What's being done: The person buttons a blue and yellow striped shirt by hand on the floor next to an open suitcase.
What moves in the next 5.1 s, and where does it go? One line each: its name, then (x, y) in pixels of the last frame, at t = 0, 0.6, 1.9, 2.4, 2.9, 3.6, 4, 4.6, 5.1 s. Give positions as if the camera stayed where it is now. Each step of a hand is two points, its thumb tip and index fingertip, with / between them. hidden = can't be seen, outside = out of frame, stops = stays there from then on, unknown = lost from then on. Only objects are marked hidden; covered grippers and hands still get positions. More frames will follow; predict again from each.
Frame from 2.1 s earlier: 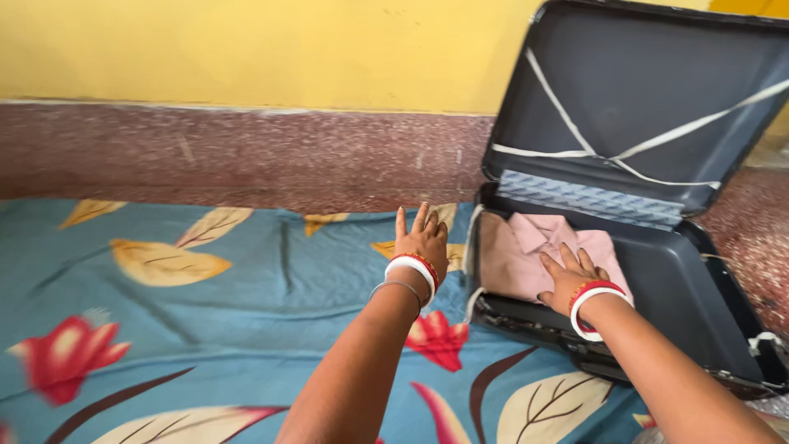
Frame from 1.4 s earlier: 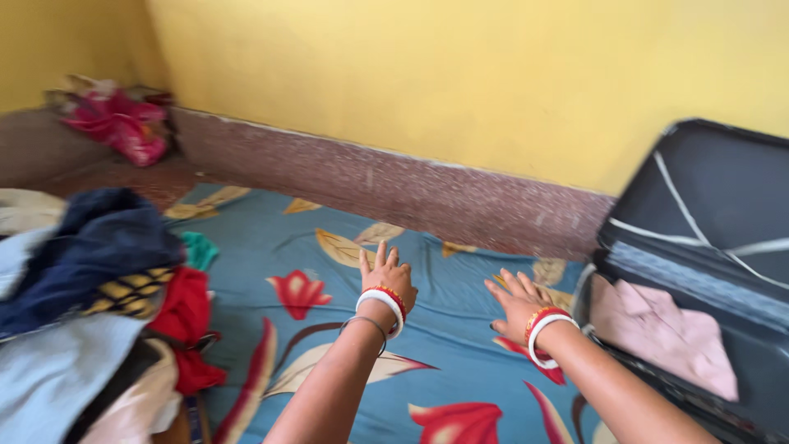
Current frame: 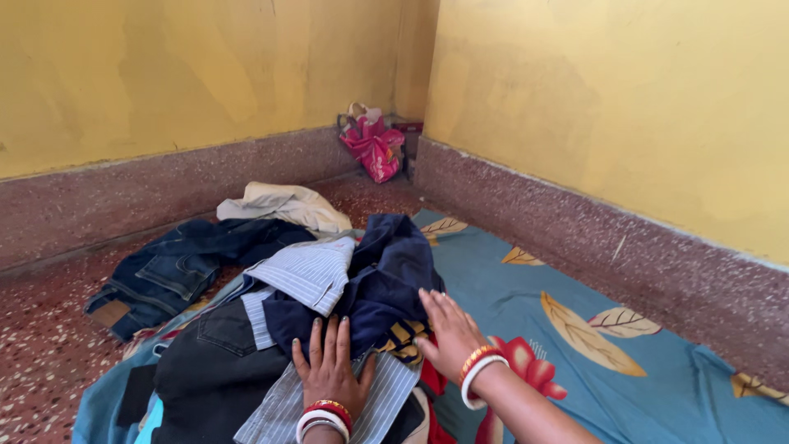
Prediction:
navy blue and yellow striped shirt: (370, 290) (383, 319) outside hidden outside outside outside outside outside
left hand: (373, 356)/(342, 313) (366, 383)/(347, 324) outside outside outside outside outside outside outside
right hand: (418, 339)/(424, 288) (432, 400)/(425, 390) outside unknown

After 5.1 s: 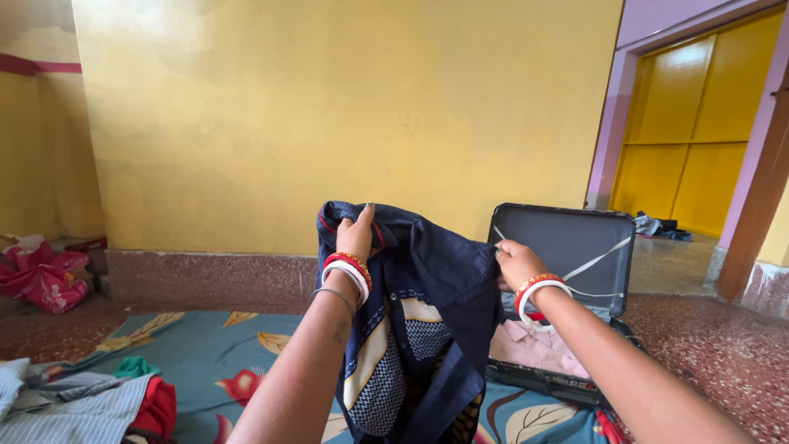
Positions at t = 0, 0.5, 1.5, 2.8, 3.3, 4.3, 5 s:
navy blue and yellow striped shirt: (413, 323) (411, 347) (394, 441) (403, 436) (451, 409) (386, 421) (397, 399)
left hand: (369, 203)/(368, 221) (359, 224)/(358, 237) outside/(365, 433) outside/(353, 422) (415, 375)/(414, 378) (306, 381)/(313, 376) (312, 359)/(313, 341)
right hand: (498, 252)/(493, 248) (484, 254)/(476, 254) outside/(436, 424) (420, 363)/(420, 361) (470, 340)/(471, 337) (433, 438)/(428, 400) (445, 351)/(443, 336)

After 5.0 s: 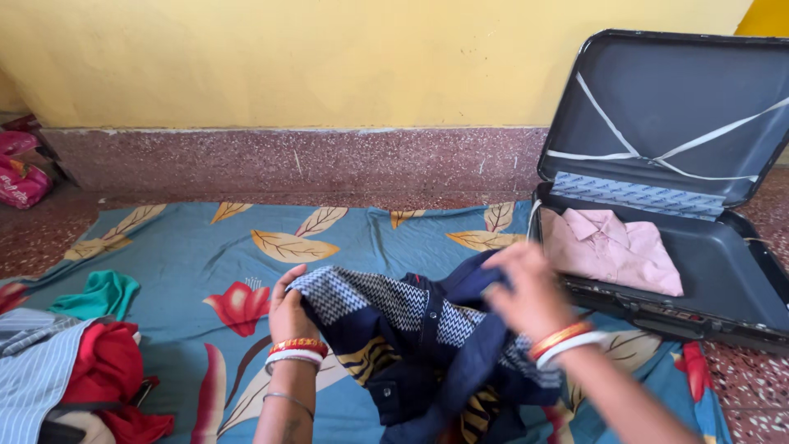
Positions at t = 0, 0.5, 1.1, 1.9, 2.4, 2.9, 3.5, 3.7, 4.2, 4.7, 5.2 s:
navy blue and yellow striped shirt: (419, 352) (428, 373) (398, 346) (419, 371) (413, 359) (484, 309) (446, 417) (407, 417) (402, 398) (398, 402) (390, 400)
left hand: (302, 290)/(301, 266) (331, 284)/(336, 268) (300, 186)/(304, 159) (333, 338)/(327, 325) (419, 409)/(422, 392) (379, 325)/(379, 306) (340, 333)/(369, 328) (351, 317)/(371, 304) (324, 290)/(344, 278) (312, 280)/(330, 262) (296, 286)/(308, 279)
right hand: (494, 290)/(491, 268) outside (485, 294)/(480, 284) (453, 323)/(457, 302) (471, 373)/(465, 363) (586, 232)/(579, 224) (583, 361)/(565, 357) outside/(457, 433) (445, 354)/(419, 357) (425, 365)/(418, 359) (423, 379)/(422, 373)

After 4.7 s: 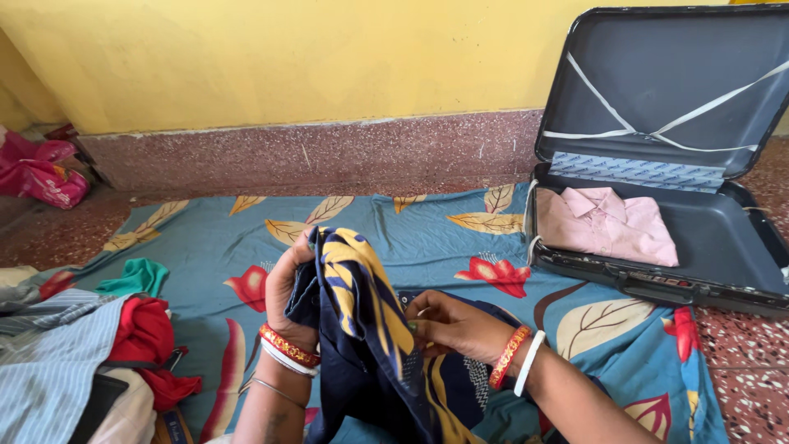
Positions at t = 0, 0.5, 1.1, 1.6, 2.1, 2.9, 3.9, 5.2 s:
navy blue and yellow striped shirt: (388, 352) (383, 352) (418, 356) (482, 317) (467, 320) (454, 346) (454, 359) (462, 350)
left hand: (310, 246)/(325, 231) (299, 255)/(309, 250) (355, 240)/(367, 276) (513, 235)/(488, 216) (455, 266)/(454, 258) (447, 273)/(447, 265) (463, 274)/(459, 272) (444, 252)/(443, 253)
right hand: (414, 324)/(409, 321) (413, 336)/(414, 334) (460, 271)/(451, 264) (522, 210)/(512, 208) (478, 257)/(470, 260) (473, 266)/(466, 273) (471, 263)/(469, 268) (487, 262)/(483, 260)

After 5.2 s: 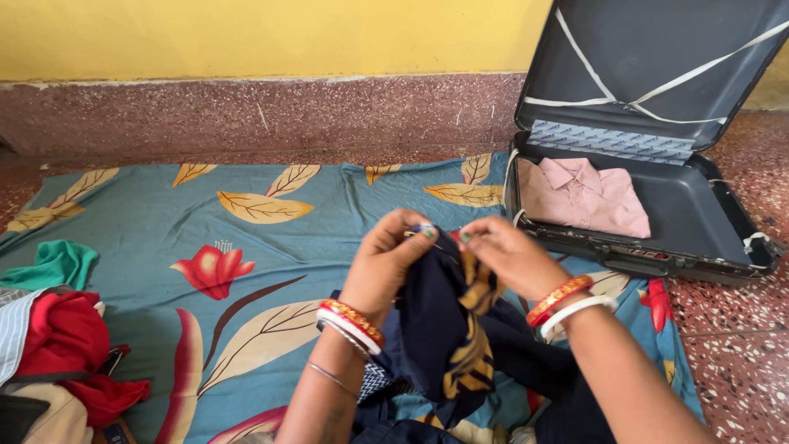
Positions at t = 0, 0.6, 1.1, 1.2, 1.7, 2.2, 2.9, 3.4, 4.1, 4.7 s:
navy blue and yellow striped shirt: (446, 339) (437, 349) (443, 357) (444, 358) (443, 353) (443, 346) (442, 355) (439, 348) (425, 208) (410, 254)
left hand: (428, 231)/(426, 232) (436, 245)/(431, 241) (455, 272)/(438, 265) (454, 273)/(438, 265) (442, 272)/(437, 265) (438, 261)/(436, 263) (435, 276)/(435, 269) (436, 260)/(428, 259) (419, 28)/(414, 8) (395, 197)/(388, 189)
right hand: (471, 240)/(465, 238) (461, 252)/(458, 261) (458, 247)/(454, 257) (458, 248)/(453, 257) (454, 259)/(453, 260) (454, 241)/(447, 249) (450, 271)/(450, 265) (457, 252)/(448, 257) (446, 31)/(434, 29) (414, 196)/(406, 200)

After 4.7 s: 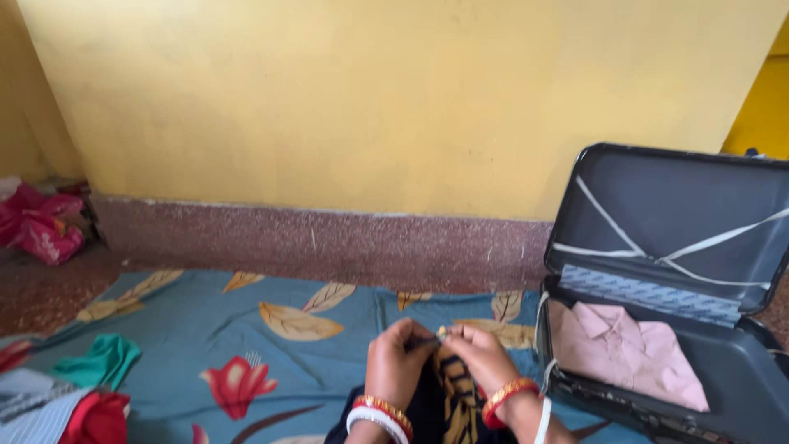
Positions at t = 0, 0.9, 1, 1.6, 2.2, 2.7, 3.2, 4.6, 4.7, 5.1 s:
navy blue and yellow striped shirt: (441, 397) (424, 414) (424, 423) outside outside outside outside outside outside outside
left hand: (431, 341)/(426, 333) (381, 329)/(379, 324) (384, 336)/(382, 335) (424, 386)/(420, 377) (428, 395)/(426, 377) (434, 405)/(430, 385) (414, 396)/(414, 381) (395, 373)/(396, 376) (393, 376)/(394, 380) (422, 415)/(408, 398)
right hand: (448, 336)/(440, 338) (490, 358)/(484, 355) (497, 354)/(493, 352) (496, 357)/(492, 353) (463, 372)/(459, 363) (448, 393)/(452, 389) (425, 379)/(421, 386) (429, 394)/(426, 390) (427, 399)/(425, 397) (427, 392)/(421, 395)

